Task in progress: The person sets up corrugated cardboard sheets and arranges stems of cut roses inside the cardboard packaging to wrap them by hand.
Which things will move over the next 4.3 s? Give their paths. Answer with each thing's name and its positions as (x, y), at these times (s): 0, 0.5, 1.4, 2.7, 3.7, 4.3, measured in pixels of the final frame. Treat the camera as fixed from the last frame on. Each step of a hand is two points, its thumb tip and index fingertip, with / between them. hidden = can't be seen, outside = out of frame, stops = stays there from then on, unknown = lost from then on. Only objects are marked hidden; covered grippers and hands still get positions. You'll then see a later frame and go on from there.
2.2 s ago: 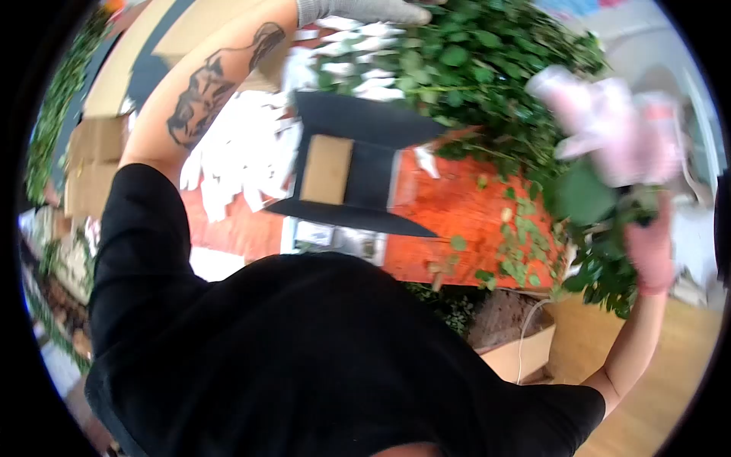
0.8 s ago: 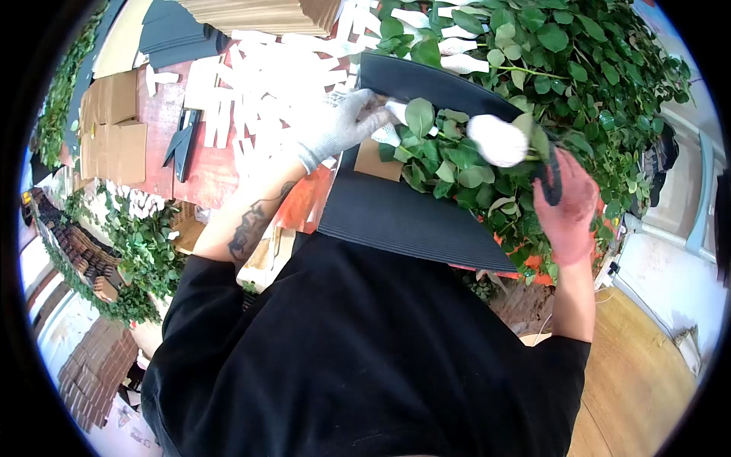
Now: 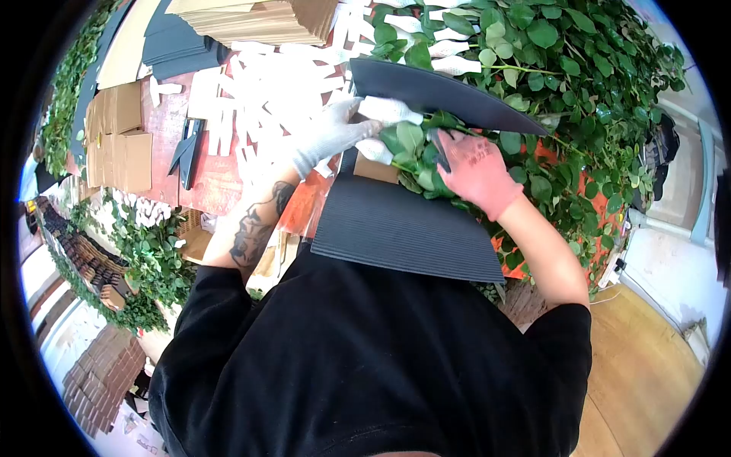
bunch of pink roses with leafy stems: (468, 169) (494, 186) (466, 169) (484, 186) (472, 177) (467, 171)
left hand: (378, 124)/(376, 112) (376, 145)/(393, 119) (365, 169)/(381, 150) (385, 150)/(404, 140) (387, 154)/(399, 137) (373, 151)/(383, 133)
right hand: (443, 167)/(443, 136) (467, 160)/(455, 145) (437, 197)/(429, 174) (511, 201)/(508, 176) (452, 154)/(454, 127) (438, 142)/(429, 124)

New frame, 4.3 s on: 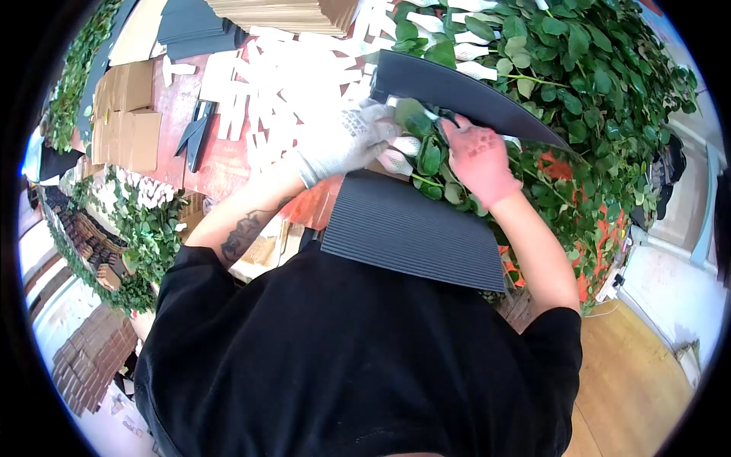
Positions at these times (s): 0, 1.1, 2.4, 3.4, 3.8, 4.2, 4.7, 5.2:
bunch of pink roses with leafy stems: (480, 174) (487, 175) (512, 186) (467, 163) (471, 161) (470, 156) (468, 158) (462, 164)
white mesh bud sleeve: (395, 162) (395, 162) hidden (382, 163) (377, 164) (376, 163) (381, 164) (382, 167)
left hand: (388, 146)/(399, 130) (384, 140)/(392, 124) (419, 156)/(439, 135) (365, 161)/(364, 155) (364, 139)/(369, 127) (386, 91)/(378, 84) (376, 157)/(381, 146) (373, 161)/(373, 156)
right hand: (453, 143)/(445, 124) (446, 154)/(432, 136) (591, 230)/(593, 214) (409, 177)/(408, 159) (413, 177)/(407, 158) (410, 176)/(405, 158) (409, 179)/(406, 158) (425, 151)/(422, 136)

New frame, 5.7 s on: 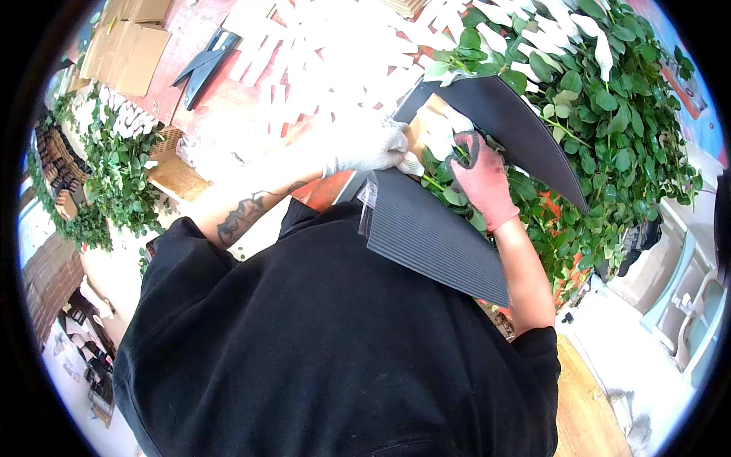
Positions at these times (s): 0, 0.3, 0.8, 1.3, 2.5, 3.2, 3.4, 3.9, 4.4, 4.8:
bunch of pink roses with leafy stems: (489, 185) (491, 184) (495, 188) (504, 194) (502, 194) (500, 191) (500, 193) stops
white mesh bud sleeve: (437, 144) (438, 145) (438, 146) (438, 145) (414, 147) (417, 146) (414, 145) hidden hidden hidden
left hand: (401, 153)/(393, 152) (404, 153)/(394, 151) (398, 150)/(392, 144) (396, 152)/(393, 143) (400, 163)/(416, 167) (399, 164)/(412, 165) (401, 142)/(407, 134) (374, 98)/(389, 90) (412, 176)/(420, 166) (407, 122)/(411, 111)
right hand: (450, 161)/(461, 138) (449, 163)/(458, 139) (449, 165)/(458, 140) (432, 189)/(436, 172) (433, 165)/(435, 140) (432, 166)/(437, 144) (444, 169)/(438, 148) (446, 168)/(441, 154) (454, 160)/(457, 137) (454, 159)/(452, 137)

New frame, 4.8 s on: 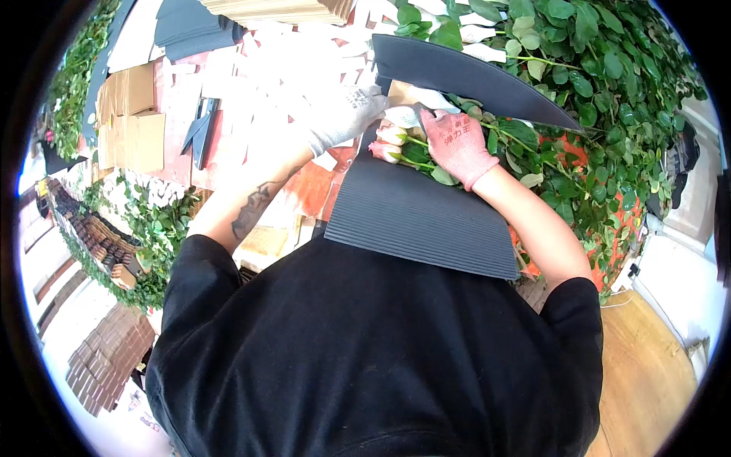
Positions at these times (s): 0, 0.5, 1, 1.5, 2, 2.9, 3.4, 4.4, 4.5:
bunch of pink roses with leafy stems: (485, 154) (484, 153) (488, 154) (489, 154) (483, 159) (484, 156) (511, 174) stops
white mesh bud sleeve: (434, 99) (434, 99) (434, 99) (404, 100) (396, 98) hidden hidden hidden hidden
left hand: (376, 116)/(377, 104) (356, 115)/(369, 98) (389, 145)/(404, 120) (391, 102)/(399, 87) (373, 90)/(369, 84) (392, 156)/(403, 131) (399, 137)/(415, 106) (400, 144)/(412, 107) (400, 144)/(414, 108)
right hand: (437, 134)/(427, 113) (434, 132)/(423, 115) (449, 113)/(446, 98) (434, 120)/(427, 95) (433, 118)/(426, 96) (437, 111)/(427, 99) (606, 204)/(600, 150) unknown

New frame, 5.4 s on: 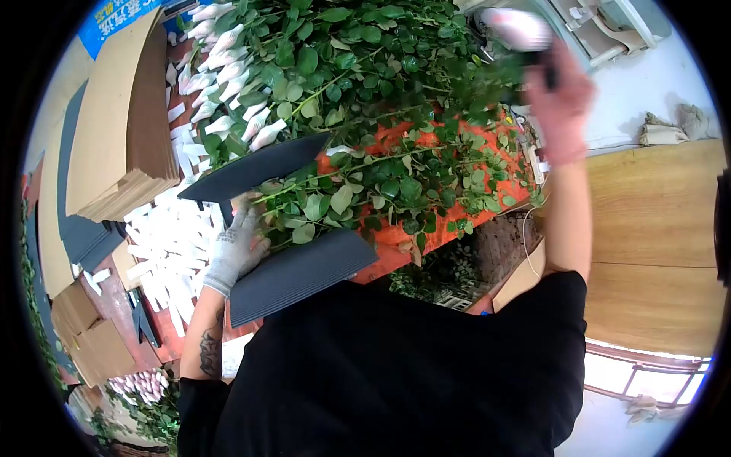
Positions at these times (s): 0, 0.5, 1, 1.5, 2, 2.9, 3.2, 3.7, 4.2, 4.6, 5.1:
single long-stemmed rose with netted bud: (485, 80) (375, 157) (437, 120) (594, 120) (483, 94) (344, 165) (329, 167) (348, 167) (389, 158) (573, 120) hidden
left hand: (262, 245)/(251, 207) (267, 243)/(253, 212) (264, 245)/(249, 210) (263, 246)/(251, 210) (260, 249)/(250, 212) (264, 247)/(255, 216) (263, 255)/(254, 224) (266, 252)/(264, 208) (264, 253)/(254, 216) stops
right hand: (533, 63)/(532, 40) (332, 181)/(303, 174) (400, 147)/(382, 127) (671, 139)/(673, 140) (427, 123)/(423, 124) (279, 201)/(263, 195) (276, 198)/(260, 192) (266, 200)/(257, 197) (321, 183)/(297, 170) (615, 92)/(621, 82) unknown

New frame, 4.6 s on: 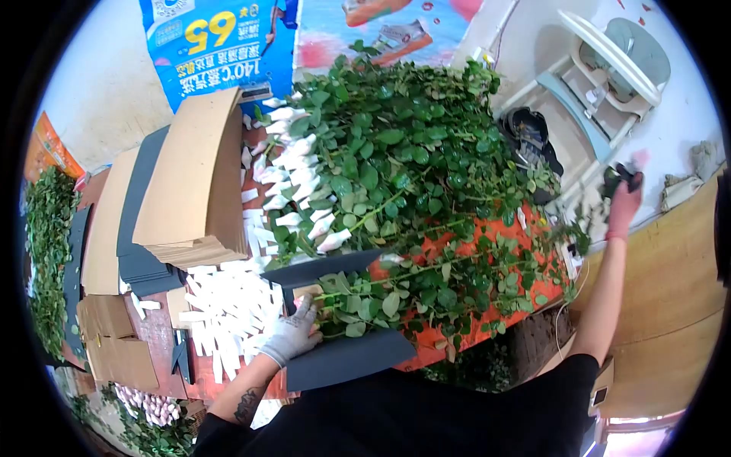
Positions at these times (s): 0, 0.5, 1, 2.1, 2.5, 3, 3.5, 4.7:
single long-stemmed rose with netted bud: (588, 217) (519, 40) (371, 138) hidden hidden hidden hidden hidden
single long-stemmed rose with netted bud: hidden hidden hidden (454, 76) (471, 58) (481, 48) (644, 117) (397, 282)
single long-stemmed rose with netted bud: hidden hidden hidden (432, 99) (438, 79) (418, 106) (402, 167) hidden
right hand: (622, 178)/(627, 166) outside (366, 149)/(359, 140) (437, 95)/(437, 70) (450, 68)/(458, 51) (476, 50)/(481, 38) (657, 120)/(659, 113) (370, 303)/(351, 287)

